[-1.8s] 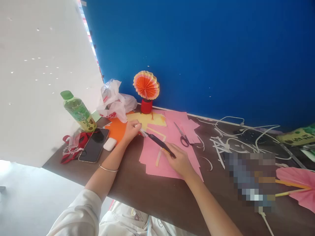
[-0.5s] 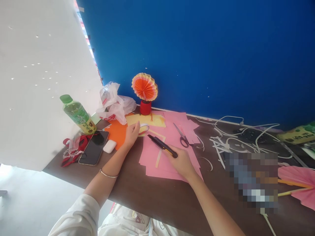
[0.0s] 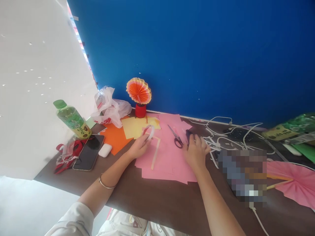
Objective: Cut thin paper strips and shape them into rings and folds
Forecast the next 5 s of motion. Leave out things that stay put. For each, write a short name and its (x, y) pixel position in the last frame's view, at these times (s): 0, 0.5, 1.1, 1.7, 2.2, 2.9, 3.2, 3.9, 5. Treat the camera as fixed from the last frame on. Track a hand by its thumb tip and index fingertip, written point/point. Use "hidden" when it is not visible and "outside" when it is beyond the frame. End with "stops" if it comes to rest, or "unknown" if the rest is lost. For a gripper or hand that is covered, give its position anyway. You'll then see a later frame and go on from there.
black utility knife: (189, 136) (192, 143) stops
white tape roll: (148, 132) (158, 141) (158, 141) (152, 136) (130, 132) stops
pale yellow paper strip: (156, 154) (156, 154) (156, 154) (156, 154) (156, 154) (153, 139) (150, 137) (143, 134) (153, 141)
short piece of white tape: hidden hidden (170, 142) (168, 147) (167, 141) (165, 142) stops
left hand: (151, 140)/(152, 142) (160, 151)/(159, 154) (160, 151)/(161, 154) (155, 142)/(155, 146) (150, 145)/(150, 140) (150, 145)/(148, 146) (145, 142)/(144, 137) (140, 138)/(138, 137) (153, 143)/(153, 141)
right hand: (186, 142)/(189, 135) (168, 149)/(163, 145) (172, 145)/(169, 142) (169, 148)/(166, 147) (169, 143)/(169, 141) (168, 144)/(166, 143) (165, 145)/(163, 144) (165, 145)/(162, 145) (167, 143)/(167, 143)

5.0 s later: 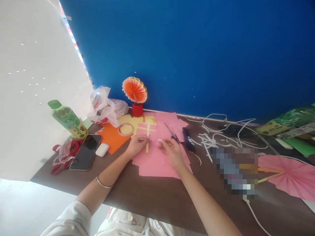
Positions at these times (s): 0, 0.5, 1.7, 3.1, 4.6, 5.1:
black utility knife: (188, 140) (188, 140) (188, 140) (188, 140) (187, 136) (180, 129)
white tape roll: (126, 129) (126, 129) (126, 129) (126, 129) (140, 128) (142, 134)
pale yellow paper strip: (148, 138) (150, 138) (150, 137) (147, 135) (159, 136) (159, 136)
short piece of white tape: (160, 140) (153, 144) (152, 142) hidden hidden hidden
left hand: (150, 141)/(150, 139) (152, 142)/(151, 134) (152, 143)/(152, 135) (150, 139)/(149, 132) (141, 134)/(142, 132) (138, 129)/(135, 137)
right hand: (163, 141)/(163, 141) (160, 150)/(154, 146) (157, 152)/(150, 150) (156, 151)/(153, 151) (189, 142)/(191, 140) (179, 136)/(177, 134)

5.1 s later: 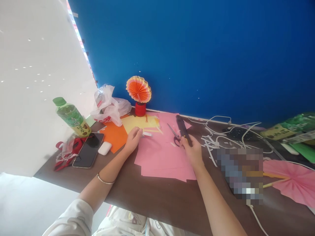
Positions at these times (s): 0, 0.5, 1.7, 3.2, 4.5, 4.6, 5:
black utility knife: (184, 130) (163, 139) (160, 140) (161, 142) (160, 142) (160, 142) (168, 138)
white tape roll: (146, 134) (138, 133) (144, 132) (144, 131) (145, 131) (145, 131) (143, 128)
left hand: (142, 129)/(138, 136) (135, 126)/(131, 133) (144, 132)/(146, 136) (145, 132)/(145, 136) (145, 132)/(145, 137) (145, 132)/(145, 137) (141, 128)/(143, 134)
right hand: (183, 137)/(180, 135) (165, 146)/(164, 142) (163, 147)/(162, 145) (165, 148)/(165, 146) (164, 148)/(165, 148) (164, 149)/(165, 148) (171, 144)/(171, 140)

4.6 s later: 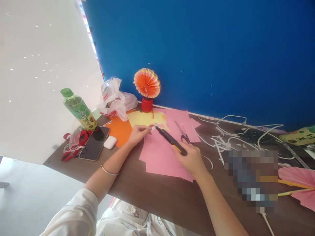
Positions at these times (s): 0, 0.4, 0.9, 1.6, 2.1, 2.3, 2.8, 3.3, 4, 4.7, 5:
black utility knife: (171, 140) (179, 136) (204, 137) (216, 140) stops
white tape roll: (152, 127) (150, 124) (148, 125) (156, 133) (148, 124) (145, 122) (141, 121) (159, 128) (166, 136) (162, 135) (161, 131)
black-handled scissors: (184, 134) (184, 134) (184, 134) (189, 135) (202, 134) stops
pale yellow paper strip: hidden hidden (162, 128) (162, 128) (162, 128) (162, 128) (154, 137) (169, 138) stops
pink paper sheet: (166, 159) (166, 159) (166, 159) (166, 159) (166, 159) (166, 159) (169, 166) stops
left hand: (151, 128)/(152, 134) (148, 124)/(149, 130) (149, 127)/(151, 122) (158, 136)/(158, 126) (152, 133)/(151, 120) (150, 127)/(149, 121) (150, 126)/(140, 114) (159, 134)/(163, 132) (162, 144)/(167, 145) (162, 145)/(166, 144) (155, 139)/(162, 141)
right hand: (172, 147)/(172, 146) (179, 142)/(179, 139) (205, 144)/(210, 139) (185, 141)/(181, 138) (187, 140)/(186, 134) (167, 138)/(161, 131) (162, 143)/(157, 143) (174, 141)/(170, 139) (175, 141)/(173, 135) (174, 143)/(169, 140) (186, 137)/(184, 136)

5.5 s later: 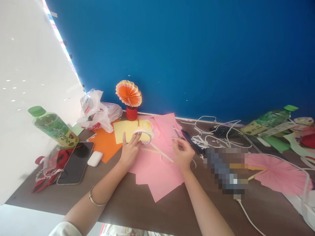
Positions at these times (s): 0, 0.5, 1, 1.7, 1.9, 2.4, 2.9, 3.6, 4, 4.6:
white tape roll: (142, 137) (136, 134) (135, 134) (128, 133) (128, 133) (129, 133) (128, 131) (167, 109) (168, 108) (170, 107)
short piece of white tape: (175, 138) (175, 139) (176, 138) (172, 140) (172, 140) (172, 140) (172, 140) (176, 126) (172, 128) (174, 126)
left hand: (136, 144)/(142, 144) (136, 144)/(142, 135) (136, 143)/(141, 136) (133, 133)/(124, 126) (132, 132)/(122, 126) (132, 132)/(122, 127) (133, 132)/(135, 128) (175, 118)/(178, 119) (178, 119)/(179, 120) (180, 118)/(179, 119)
right hand: (176, 141)/(174, 139) (176, 141)/(174, 140) (177, 141)/(176, 140) (172, 143)/(170, 142) (173, 143)/(170, 142) (173, 143)/(170, 142) (173, 142)/(171, 141) (177, 129)/(176, 128) (176, 127)/(172, 127) (172, 127)/(173, 130)

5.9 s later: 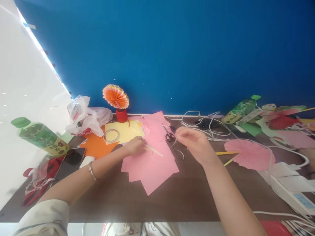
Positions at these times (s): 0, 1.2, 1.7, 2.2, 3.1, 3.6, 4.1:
pale yellow paper strip: (146, 148) (148, 132) (150, 127) (146, 120) (151, 117) (152, 117) (147, 123)
short piece of white tape: (175, 140) (155, 128) (160, 134) (167, 142) (153, 125) (154, 124) (150, 118)
left hand: (145, 149)/(145, 149) (155, 117)/(154, 117) (147, 114)/(148, 113) (147, 113)/(148, 113) (153, 117)/(155, 116) (153, 118)/(155, 118) (149, 114)/(151, 116)
right hand: (178, 137)/(179, 140) (157, 117)/(157, 120) (169, 130)/(173, 136) (168, 122)/(169, 130) (154, 116)/(153, 119) (153, 117)/(153, 120) (149, 120)/(150, 117)

